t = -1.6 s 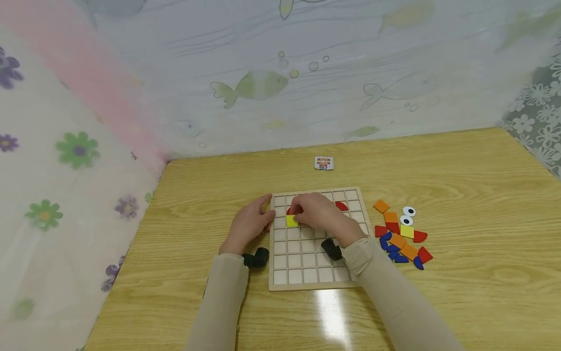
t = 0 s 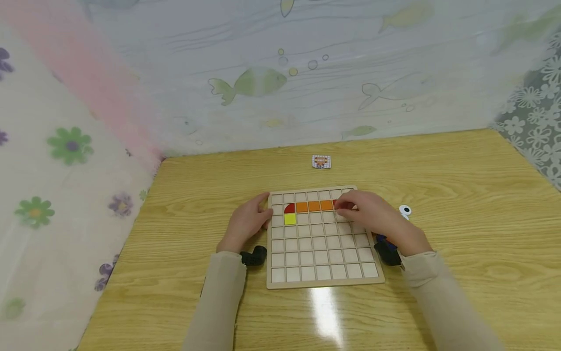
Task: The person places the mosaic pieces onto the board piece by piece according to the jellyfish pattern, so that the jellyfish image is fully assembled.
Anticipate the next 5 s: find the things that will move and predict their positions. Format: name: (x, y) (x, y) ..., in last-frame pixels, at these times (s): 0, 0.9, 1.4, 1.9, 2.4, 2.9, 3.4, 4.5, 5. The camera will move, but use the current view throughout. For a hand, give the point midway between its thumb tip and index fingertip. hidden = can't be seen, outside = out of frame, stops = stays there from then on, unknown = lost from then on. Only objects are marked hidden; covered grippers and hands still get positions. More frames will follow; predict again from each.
round white eye piece: (405, 210) (405, 209) (405, 209) (406, 206) (384, 201) (358, 207) (334, 210) (303, 219) (302, 219)
right hand: (334, 211) (385, 202) (400, 207) (400, 206) (376, 200) (352, 204) (329, 207) (302, 215) (302, 215)

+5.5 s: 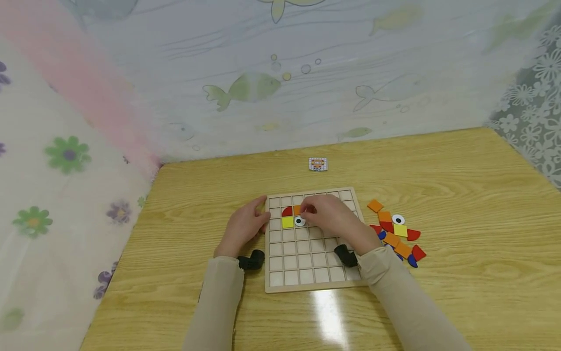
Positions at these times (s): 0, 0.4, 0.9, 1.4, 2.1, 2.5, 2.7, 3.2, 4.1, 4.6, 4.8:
right hand: (298, 215) (315, 214) (342, 210) (376, 205) (393, 217) (394, 218) (395, 216) (395, 217) (393, 211) stops

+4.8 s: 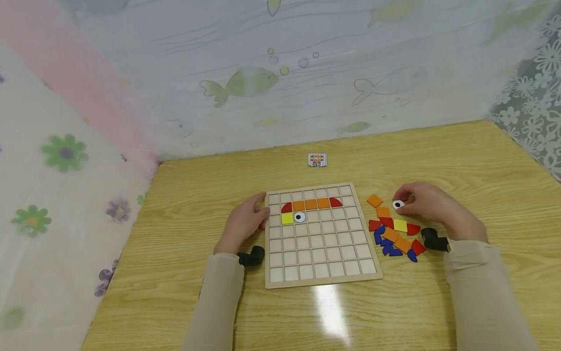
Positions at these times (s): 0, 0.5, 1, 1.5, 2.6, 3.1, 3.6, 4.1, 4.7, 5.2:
round white eye piece: (398, 205) (390, 197) (356, 203) (339, 211) (325, 214) stops
right hand: (392, 206) (386, 196) (353, 201) (335, 207) (321, 210) (325, 203) (333, 199) (356, 206) (380, 212) (394, 221)

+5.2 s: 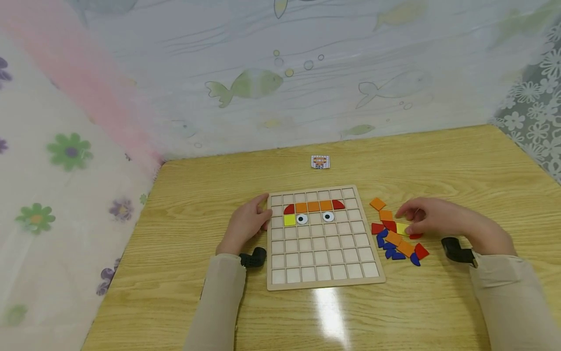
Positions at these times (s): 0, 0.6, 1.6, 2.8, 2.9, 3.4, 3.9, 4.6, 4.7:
yellow square piece: (402, 228) (401, 216) (381, 208) (347, 212) (348, 212) (347, 213) stops
right hand: (397, 224) (394, 218) (373, 206) (340, 208) stops

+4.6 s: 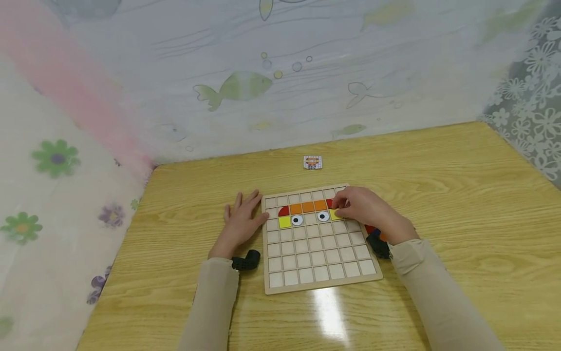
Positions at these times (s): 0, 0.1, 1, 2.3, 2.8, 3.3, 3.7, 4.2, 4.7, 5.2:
red quarter-circle piece: (381, 224) (381, 224) (381, 224) (389, 217) (391, 215) (391, 210) (362, 207) (328, 213) (306, 221) (287, 231)
right hand: (331, 212) (331, 211) (361, 204) (385, 220) (389, 219) (384, 216) (356, 210) (322, 214) (299, 220) (282, 227)

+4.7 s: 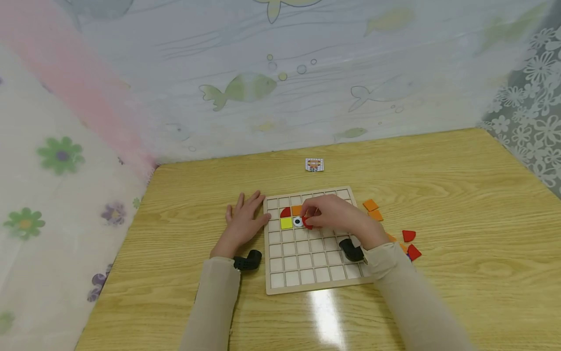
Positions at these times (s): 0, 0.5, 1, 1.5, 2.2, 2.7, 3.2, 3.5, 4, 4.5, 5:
red quarter-circle piece: (308, 222) (289, 232) stops
right hand: (301, 221) (284, 228) (282, 232) (284, 233) (288, 229) (315, 213) (341, 203) (354, 201) (365, 202) (365, 203) (360, 197)

